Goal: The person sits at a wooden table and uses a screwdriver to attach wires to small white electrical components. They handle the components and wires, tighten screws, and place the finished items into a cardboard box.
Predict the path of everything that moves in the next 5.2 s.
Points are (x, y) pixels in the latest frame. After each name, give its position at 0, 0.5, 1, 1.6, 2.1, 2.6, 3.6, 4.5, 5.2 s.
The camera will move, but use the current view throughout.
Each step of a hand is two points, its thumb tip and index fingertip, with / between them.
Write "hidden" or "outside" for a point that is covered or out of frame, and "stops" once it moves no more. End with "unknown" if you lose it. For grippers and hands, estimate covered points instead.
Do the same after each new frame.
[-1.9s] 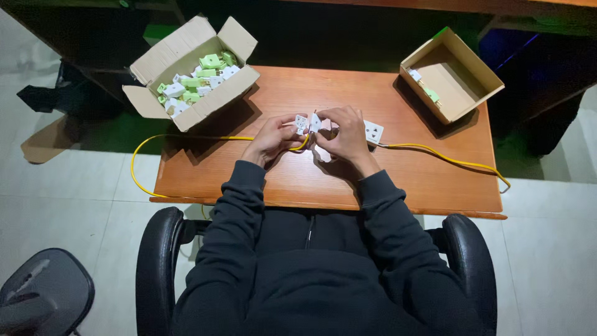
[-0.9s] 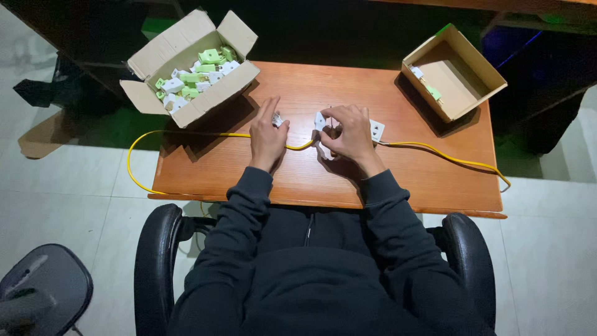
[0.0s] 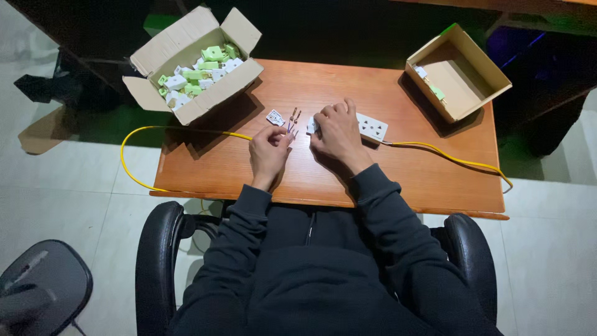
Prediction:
yellow-handled screwdriver: (335, 127) (335, 129) (339, 128) (353, 132) (345, 143) (345, 143) (346, 142) (346, 139) (349, 134)
yellow cable: (236, 134) (246, 148) stops
brass plug prong: (295, 112) (315, 127) (313, 131) (313, 136) stops
brass plug prong: (298, 116) (311, 125) (321, 133) (322, 130) (323, 132) (322, 133) (324, 134) stops
left hand: (291, 136)/(287, 131) (317, 149)/(313, 144) (315, 139)/(312, 133) (313, 134)/(307, 131) (315, 136)/(308, 133) (316, 137)/(308, 133) (312, 136)/(311, 133) stops
right hand: (316, 135)/(318, 123) (316, 127)/(313, 119) (328, 126)/(323, 115) (364, 135)/(358, 131) (353, 141)/(346, 140) (352, 142)/(346, 140) (354, 136)/(349, 132) (354, 137)/(349, 116) (348, 138)/(349, 111)

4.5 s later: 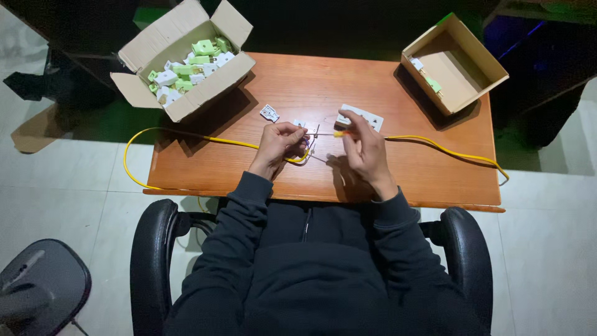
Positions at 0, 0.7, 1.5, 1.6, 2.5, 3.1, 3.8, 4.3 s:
brass plug prong: (317, 130) (319, 132) (320, 132) (320, 133) (323, 137) (327, 149) stops
right hand: (346, 133)/(340, 111) (340, 134)/(340, 106) (347, 125)/(341, 111) (345, 126)/(341, 112) (350, 119)/(348, 100) (350, 119)/(343, 109) (344, 120)/(333, 115) (343, 126)/(334, 115)

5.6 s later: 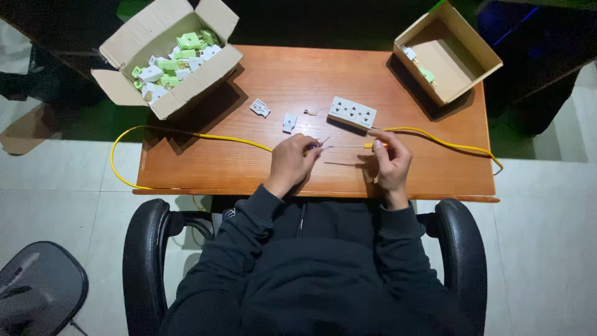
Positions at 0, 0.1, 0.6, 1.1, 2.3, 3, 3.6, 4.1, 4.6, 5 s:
yellow-handled screwdriver: (367, 146) (365, 147) (355, 147) (352, 147) (344, 145) (344, 146) (343, 140) stops
brass plug prong: hidden hidden (319, 137) (315, 135) (306, 128) (306, 130) (307, 132) (305, 128) stops
left hand: (320, 151)/(317, 143) (321, 151)/(318, 143) (317, 146)/(314, 138) (318, 145)/(312, 139) (310, 136)/(307, 131) (312, 139)/(307, 135) (313, 138)/(309, 137) (310, 131)/(306, 134) (309, 127)/(306, 132) (309, 125)/(306, 131)
right hand: (376, 140)/(369, 132) (372, 141)/(366, 134) (362, 143)/(354, 136) (359, 142)/(351, 134) (352, 142)/(344, 140) (352, 141)/(344, 141) (347, 142)/(343, 137) (356, 132)/(346, 129) (346, 142)/(347, 121) (349, 136)/(345, 123)

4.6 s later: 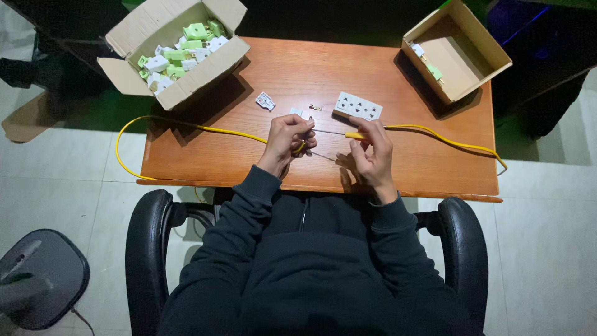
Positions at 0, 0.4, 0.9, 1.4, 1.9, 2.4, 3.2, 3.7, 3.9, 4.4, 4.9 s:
brass plug prong: (311, 120) (311, 121) (313, 121) (313, 121) (314, 120) (313, 122) (310, 119) (312, 120) (311, 122) (316, 99) (315, 100)
left hand: (314, 122)/(310, 126) (314, 119)/(311, 126) (315, 118)/(314, 126) (316, 119)/(315, 126) (315, 120)/(316, 125) (312, 120)/(317, 119) (311, 118)/(315, 118) (314, 123)/(316, 121) (311, 123)/(313, 122) (315, 139)/(306, 109) (319, 150)/(314, 117)
right hand: (352, 138)/(353, 116) (355, 132)/(351, 118) (360, 125)/(352, 114) (355, 133)/(356, 110) (358, 126)/(358, 106) (358, 121)/(360, 103) (343, 139)/(349, 127) (315, 119)/(314, 115) (310, 124)/(308, 114) (318, 103)/(311, 99) (318, 113)/(317, 112)

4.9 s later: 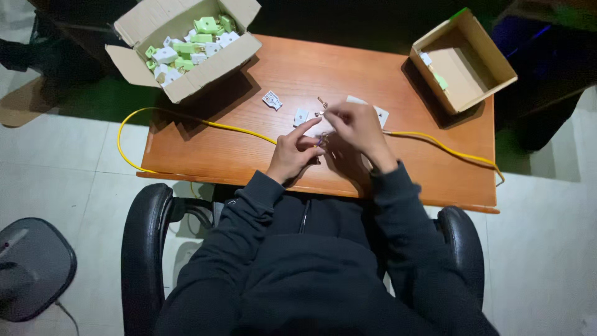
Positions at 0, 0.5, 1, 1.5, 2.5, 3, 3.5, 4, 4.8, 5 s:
left hand: (323, 152)/(320, 118) (319, 143)/(313, 111) (320, 146)/(311, 110) (317, 143)/(307, 109) (319, 147)/(306, 107) (318, 149)/(307, 107) (319, 148)/(311, 109) (318, 146)/(319, 139) stops
right hand: (324, 115)/(324, 114) (323, 139)/(321, 135) (324, 137)/(323, 139) (333, 136)/(333, 132) (330, 135)/(330, 138) (319, 139)/(318, 131) (322, 137)/(324, 135) (320, 133)/(329, 138) (324, 141)/(326, 133) (324, 137)/(328, 135)

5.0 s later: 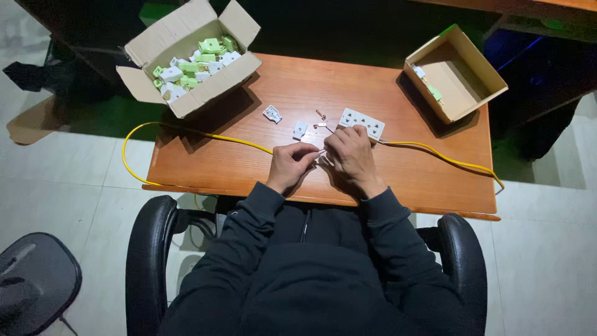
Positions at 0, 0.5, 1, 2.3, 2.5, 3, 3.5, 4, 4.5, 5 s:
yellow-handled screwdriver: (330, 131) (334, 132) (346, 141) (352, 144) (353, 146) (353, 150) (355, 150) (367, 144) (353, 153) (352, 152)
yellow cable: (248, 143) (243, 136) (242, 130) (258, 101) (269, 99) stops
left hand: (317, 154)/(319, 148) (316, 142)/(310, 131) (311, 122)/(316, 114) (313, 109)/(313, 101) (323, 121)/(320, 113) (313, 132)/(317, 133) (323, 135)/(324, 133) (320, 131)/(318, 127) (315, 133)/(314, 129) (313, 133)/(314, 130)
right hand: (324, 147)/(328, 145) (336, 130)/(334, 129) (344, 148)/(343, 146) (346, 154)/(349, 147) (348, 155)/(352, 146) (356, 155)/(359, 148) (356, 152)/(359, 149) (370, 148)/(370, 145) (358, 157)/(357, 150) (353, 160)/(354, 151)

